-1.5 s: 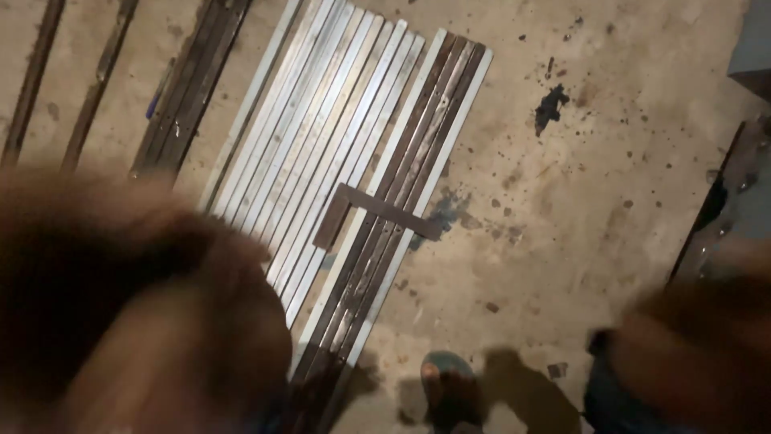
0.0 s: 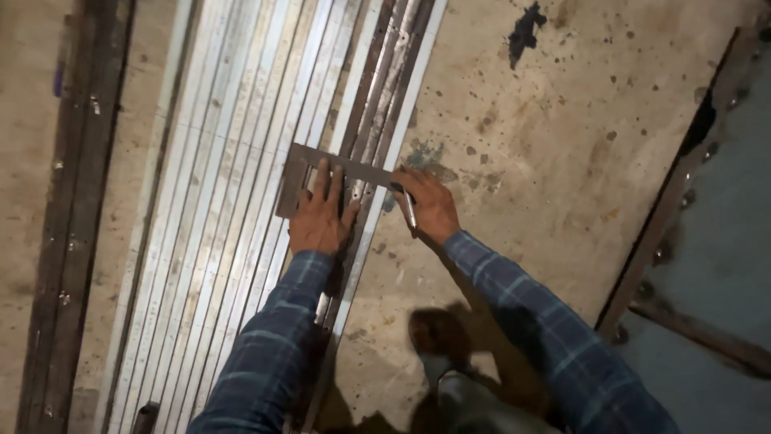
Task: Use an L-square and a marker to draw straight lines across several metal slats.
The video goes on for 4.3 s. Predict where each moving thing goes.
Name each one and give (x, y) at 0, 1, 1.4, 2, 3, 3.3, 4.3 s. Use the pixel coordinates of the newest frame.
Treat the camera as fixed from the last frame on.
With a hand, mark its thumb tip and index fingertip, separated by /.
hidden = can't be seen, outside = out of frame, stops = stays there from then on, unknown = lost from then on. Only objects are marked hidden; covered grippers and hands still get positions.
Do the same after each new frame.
left hand: (356, 206)/(337, 168) (365, 220)/(337, 170) stops

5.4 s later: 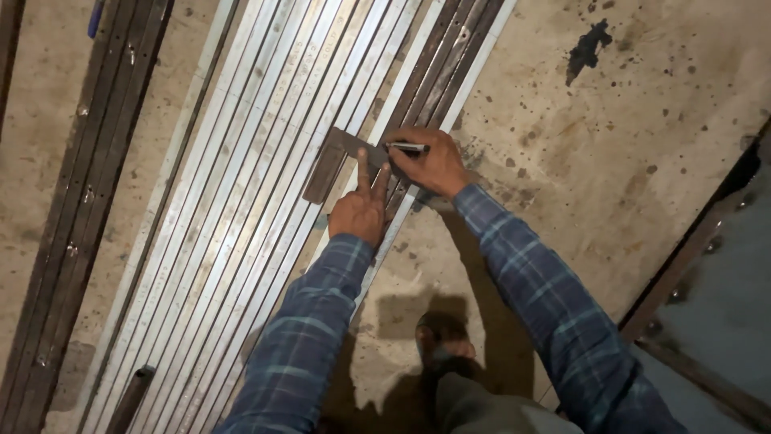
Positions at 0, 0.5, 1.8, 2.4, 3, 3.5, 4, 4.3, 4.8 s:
silver marker pen: (407, 146) (397, 152) (402, 152) (403, 149) (398, 151) (416, 159) stops
left hand: (372, 205)/(385, 164) (386, 212)/(384, 164) (391, 212)/(383, 162) (388, 213)/(382, 163) (392, 215)/(383, 162) (388, 213)/(385, 161) (390, 213)/(385, 162) (389, 210)/(383, 160) (371, 204)/(384, 161)
right hand: (392, 151)/(388, 139) (385, 156)/(381, 141) (391, 159)/(389, 145) (395, 158)/(391, 148) (390, 157)/(386, 146) (406, 165)/(405, 155) (409, 163)/(406, 152) stops

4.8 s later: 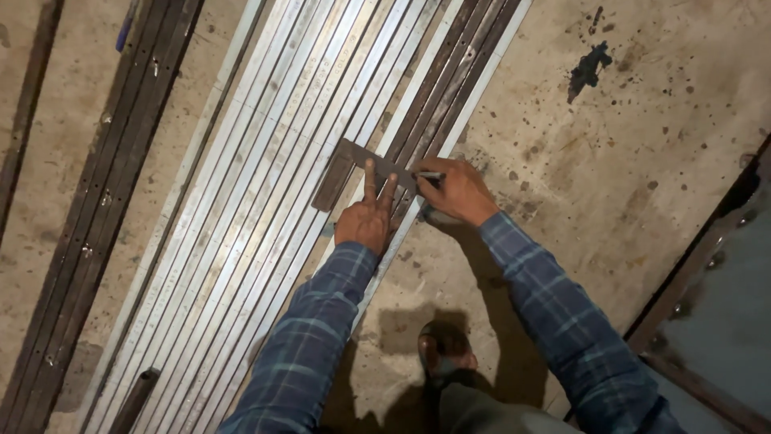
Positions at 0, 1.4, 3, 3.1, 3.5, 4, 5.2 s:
metal L-square: (365, 158) (372, 158) (493, 41) (492, 35) (451, 42) (432, 62) (427, 53)
silver marker pen: (428, 175) (447, 179) (529, 84) (534, 78) (524, 112) (502, 125) (503, 126)
left hand: (375, 216)/(390, 175) (396, 224)/(396, 175) unknown
right hand: (418, 179)/(417, 170) (440, 187)/(439, 177) (518, 72)/(523, 47) (523, 65)/(528, 40) (517, 104)/(522, 85) (494, 118)/(498, 98) (494, 117)/(500, 96)

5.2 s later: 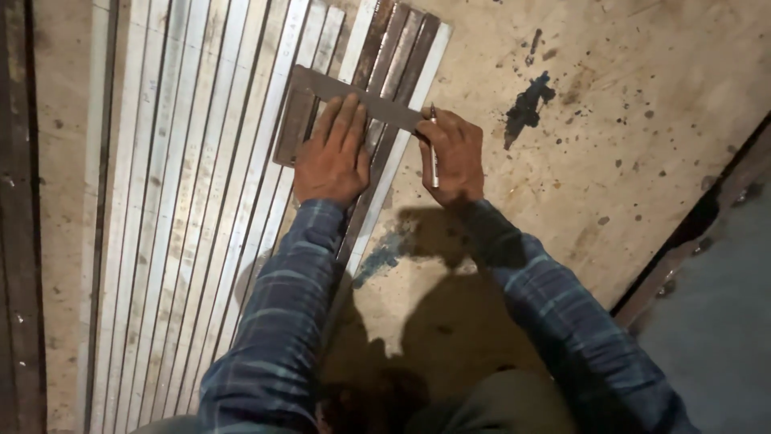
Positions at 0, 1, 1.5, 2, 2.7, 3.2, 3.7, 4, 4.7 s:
metal L-square: (334, 93) (335, 89) (332, 88) (334, 90) (330, 85) (328, 84) (329, 82) (328, 82) (328, 75)
silver marker pen: (434, 151) (432, 146) (430, 146) (432, 147) (429, 141) (427, 142) (430, 140) (428, 139) (429, 132)
left hand: (361, 147)/(362, 105) (357, 141)/(360, 98) (359, 141)/(359, 98) (356, 141)/(360, 101) (356, 140)/(364, 100) (354, 139)/(362, 97) (355, 139)/(362, 95) (356, 135)/(361, 93) (355, 131)/(359, 90)
right hand: (425, 141)/(421, 122) (419, 137)/(418, 122) (420, 136)/(418, 122) (420, 139)/(419, 124) (417, 134)/(415, 118) (415, 133)/(414, 117) (417, 132)/(416, 117) (416, 129)/(415, 115) (418, 124)/(415, 108)

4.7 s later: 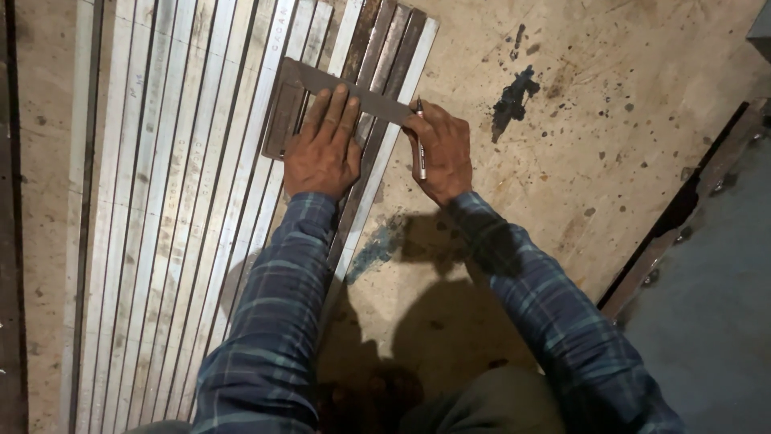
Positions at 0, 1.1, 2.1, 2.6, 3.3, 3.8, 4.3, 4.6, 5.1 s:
silver marker pen: (420, 142) (361, 81) (359, 70) (362, 65) (379, 75) (368, 70) (366, 70) (377, 83) (380, 81)
right hand: (410, 135)/(408, 118) (342, 84)/(341, 66) (348, 81)/(346, 66) (351, 79)/(348, 67) (371, 91)/(372, 82) (360, 83)/(360, 73) (359, 85)/(356, 76) (370, 94)/(366, 82) (376, 95)/(373, 84)

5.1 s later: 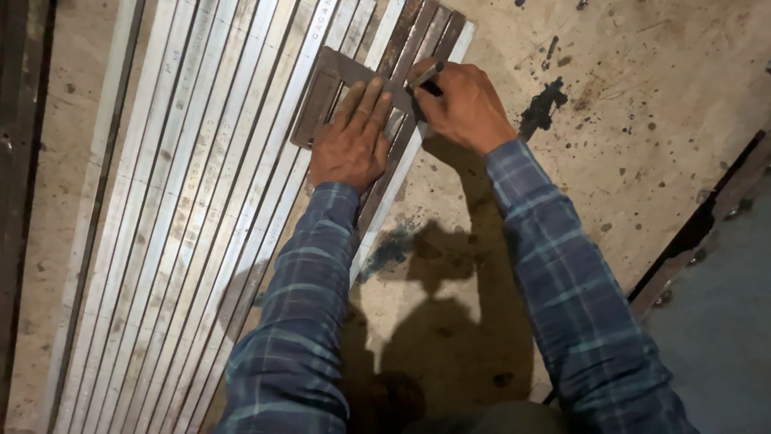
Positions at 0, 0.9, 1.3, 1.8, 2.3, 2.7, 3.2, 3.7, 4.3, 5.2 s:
metal L-square: (354, 72) (349, 68) (352, 64) (348, 62) (349, 63) (349, 62) (343, 64) (354, 62) (338, 63) (457, 132)
silver marker pen: (425, 75) (441, 74) (441, 71) (441, 70) (447, 72) (450, 70) (442, 70) (444, 92) (425, 149) (451, 208)
left hand: (381, 131)/(388, 94) (378, 127)/(384, 87) (381, 125)/(386, 86) (378, 123)/(383, 84) (377, 124)/(384, 83) (378, 122)/(384, 83) (374, 118)/(378, 78) (350, 106)/(353, 62) (294, 121)/(288, 93) (262, 81)/(329, 65)
right hand: (419, 89)/(416, 77) (429, 87)/(425, 78) (428, 84)/(423, 75) (430, 84)/(424, 76) (437, 84)/(430, 75) (437, 83)/(433, 74) (433, 81)/(429, 73) (437, 78)/(438, 56) (394, 150)/(411, 127) (424, 195)/(431, 185)

